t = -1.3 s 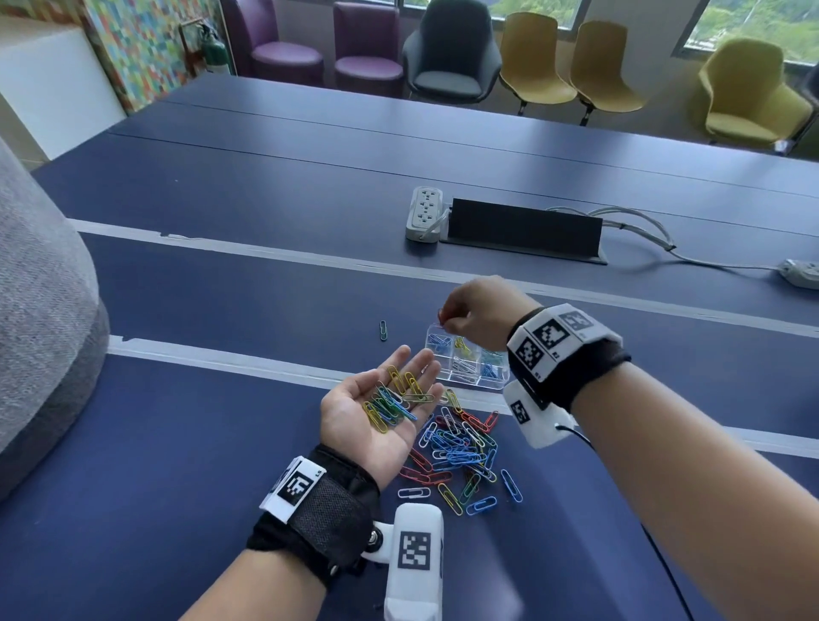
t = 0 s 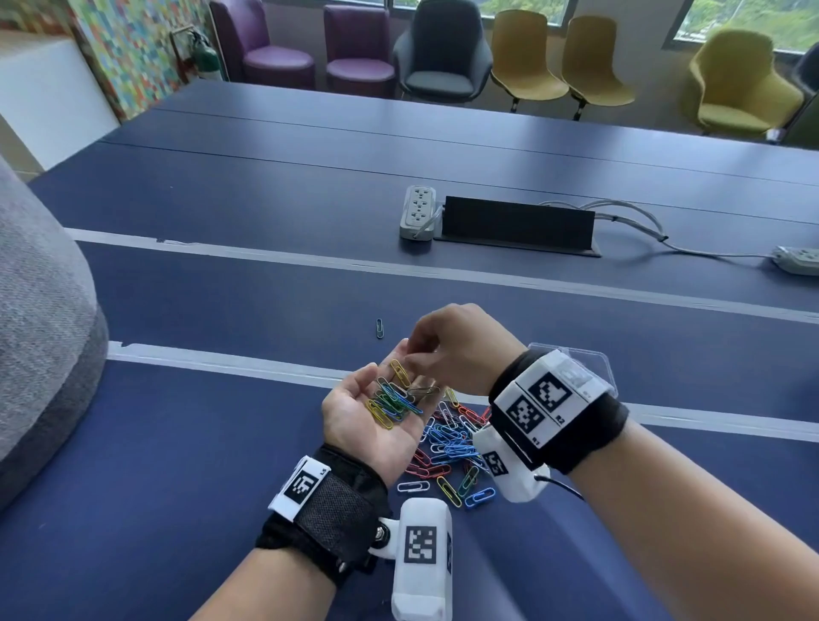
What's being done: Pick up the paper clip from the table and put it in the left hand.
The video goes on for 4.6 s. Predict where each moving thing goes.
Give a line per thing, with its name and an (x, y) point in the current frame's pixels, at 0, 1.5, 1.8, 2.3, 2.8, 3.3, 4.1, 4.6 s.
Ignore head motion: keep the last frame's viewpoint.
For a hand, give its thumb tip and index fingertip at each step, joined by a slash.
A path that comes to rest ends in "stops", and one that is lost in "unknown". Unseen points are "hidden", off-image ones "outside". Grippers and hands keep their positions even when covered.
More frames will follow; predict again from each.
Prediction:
small bunch of colored paper clips: (392, 398) (387, 405) (389, 402) (387, 401) (389, 418) (396, 413) stops
green paper clip: hidden hidden hidden hidden hidden (390, 380) (492, 332) hidden
left hand: (380, 368)/(415, 341) (377, 365)/(413, 346) (375, 361)/(414, 341) (372, 360)/(413, 335) (366, 361)/(413, 361) (367, 358)/(418, 353) stops
right hand: (408, 358)/(407, 364) (459, 316)/(453, 316) (427, 359)/(417, 357) (433, 371)/(415, 377) (383, 397)/(376, 389) (397, 376)/(377, 367) (494, 314)/(481, 317) (453, 333)/(441, 332)

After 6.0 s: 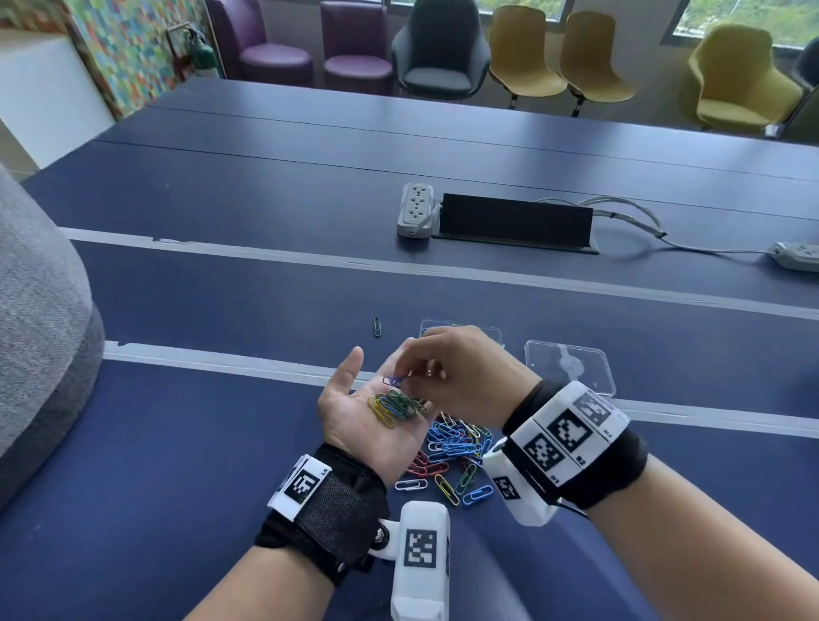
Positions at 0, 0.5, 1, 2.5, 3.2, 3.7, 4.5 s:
small bunch of colored paper clips: (393, 406) (388, 405) (391, 405) (379, 409) (373, 402) (381, 405) (376, 412)
blue paper clip: (393, 382) (478, 317) hidden hidden hidden hidden hidden
left hand: (369, 345)/(421, 338) (369, 349)/(417, 341) (367, 349)/(416, 342) (354, 346)/(411, 339) (348, 345)/(402, 333) (359, 347)/(413, 341) (352, 352)/(404, 346)
right hand: (404, 382)/(392, 378) (484, 318)/(472, 318) (456, 339)/(443, 338) (402, 409)/(388, 407) (474, 313)/(465, 303) (447, 329)/(434, 330) (412, 381)/(397, 373)

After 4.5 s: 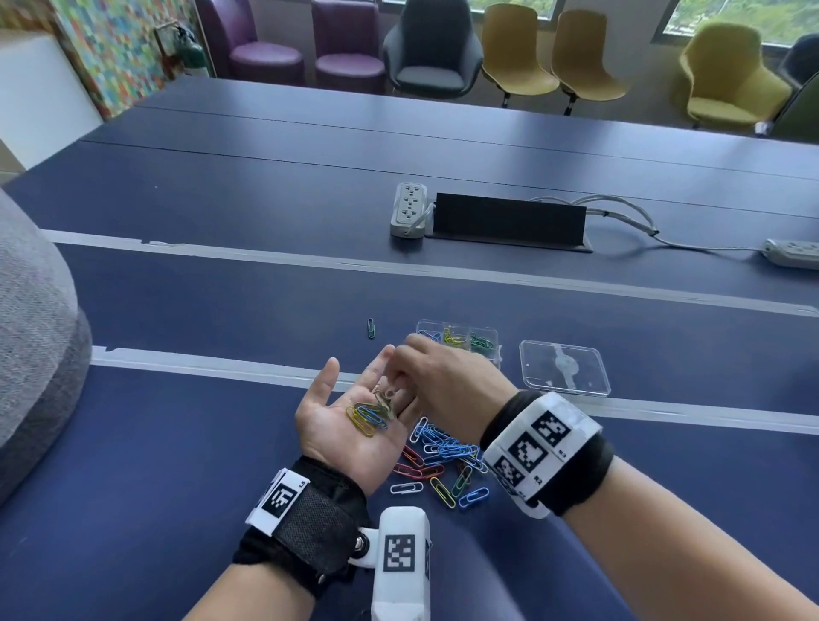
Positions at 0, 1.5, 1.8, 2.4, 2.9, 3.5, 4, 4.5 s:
left hand: (345, 355)/(398, 348) (346, 346)/(400, 332) stops
right hand: (406, 384)/(391, 376) (394, 391)/(387, 389) (397, 395)/(377, 380) (386, 402)/(363, 396) (448, 333)/(433, 332) (485, 333)/(467, 328) (489, 335)/(467, 344) (489, 339)/(465, 350)

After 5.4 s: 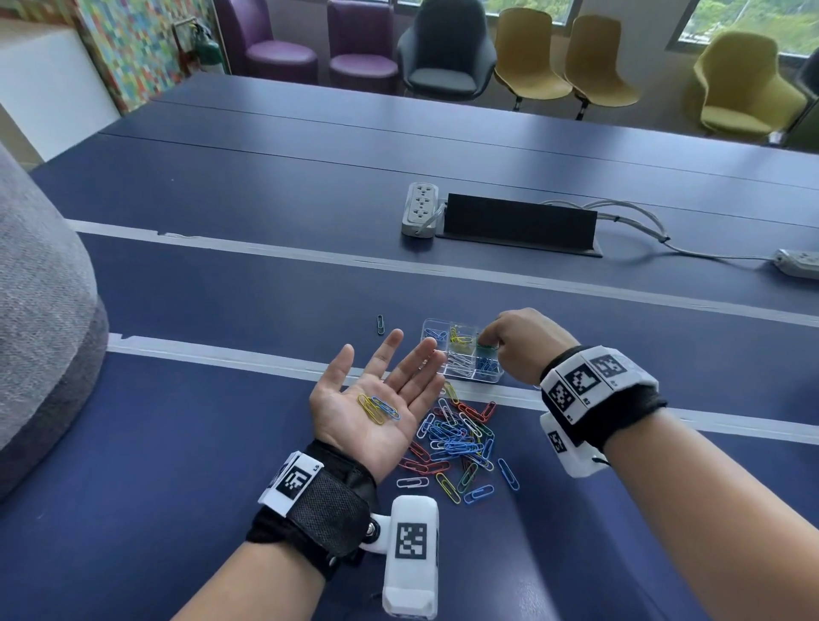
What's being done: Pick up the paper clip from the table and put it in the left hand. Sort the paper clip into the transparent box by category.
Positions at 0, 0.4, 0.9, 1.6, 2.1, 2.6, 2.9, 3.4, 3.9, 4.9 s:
small bunch of colored paper clips: (377, 408) (380, 409) (373, 406) (375, 409) (371, 405) (453, 308) (459, 333) hidden hidden hidden
large pile of colored paper clips: (452, 443) (452, 443) (452, 443) (452, 443) (452, 443) (452, 443) (452, 443) (452, 443) (467, 465) (479, 475)
left hand: (361, 344)/(409, 329) (365, 344)/(413, 331) (350, 342)/(402, 327) (366, 351)/(402, 333) (354, 347)/(407, 335) (381, 360)/(396, 344) (376, 352)/(387, 338) (366, 330)/(379, 318) (417, 446)/(418, 406) (446, 467)/(440, 429)
right hand: (504, 345)/(475, 348) (502, 328)/(471, 331) (385, 417)/(376, 402) (501, 342)/(477, 343) (375, 416)/(371, 405) (458, 311)/(444, 310) (470, 330)/(455, 328) (471, 348)/(454, 345) (467, 416)/(448, 400) (444, 497)/(441, 433)

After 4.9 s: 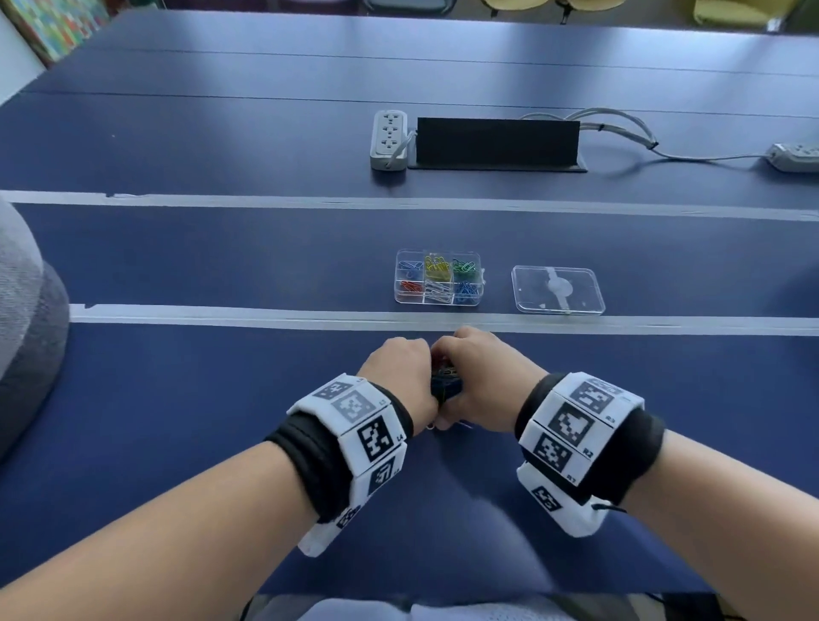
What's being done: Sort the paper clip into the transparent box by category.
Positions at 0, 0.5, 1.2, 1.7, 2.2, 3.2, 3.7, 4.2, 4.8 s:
large pile of colored paper clips: (444, 382) (441, 330) (325, 203) (377, 174) (283, 217) (375, 214) (342, 203) (324, 188) (330, 232)
left hand: (435, 397)/(426, 362) (434, 364)/(435, 363) (406, 309)/(432, 305) (414, 314)/(440, 303) (387, 319)/(432, 306) (394, 307)/(443, 296) (399, 309)/(436, 302) (402, 308)/(436, 304) (396, 308)/(440, 296)
right hand: (435, 425)/(428, 365) (450, 345)/(444, 354) (400, 324)/(380, 332) (433, 301)/(381, 305) (438, 323)/(401, 319) (435, 326)/(418, 326) (449, 305)/(413, 304) (433, 305)/(412, 306) (432, 326)/(409, 316)

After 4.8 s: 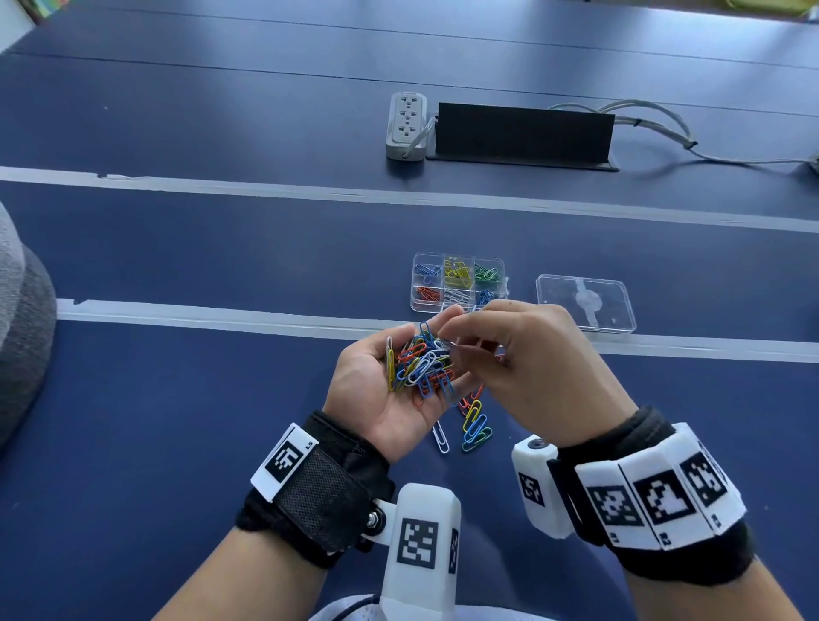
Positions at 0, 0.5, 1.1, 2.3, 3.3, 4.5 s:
large pile of colored paper clips: (421, 362) (421, 364) (408, 360) (382, 341) (394, 346) (378, 346)
left hand: (418, 326)/(466, 313) (420, 327)/(466, 304) (402, 316)/(423, 313) (347, 298)/(408, 287) (372, 303)/(419, 288) (357, 307)/(397, 286)
right hand: (459, 351)/(434, 338) (474, 341)/(442, 342) (456, 384)/(429, 376) (427, 271)/(405, 273) (434, 289)/(408, 290) (452, 268)/(442, 264)

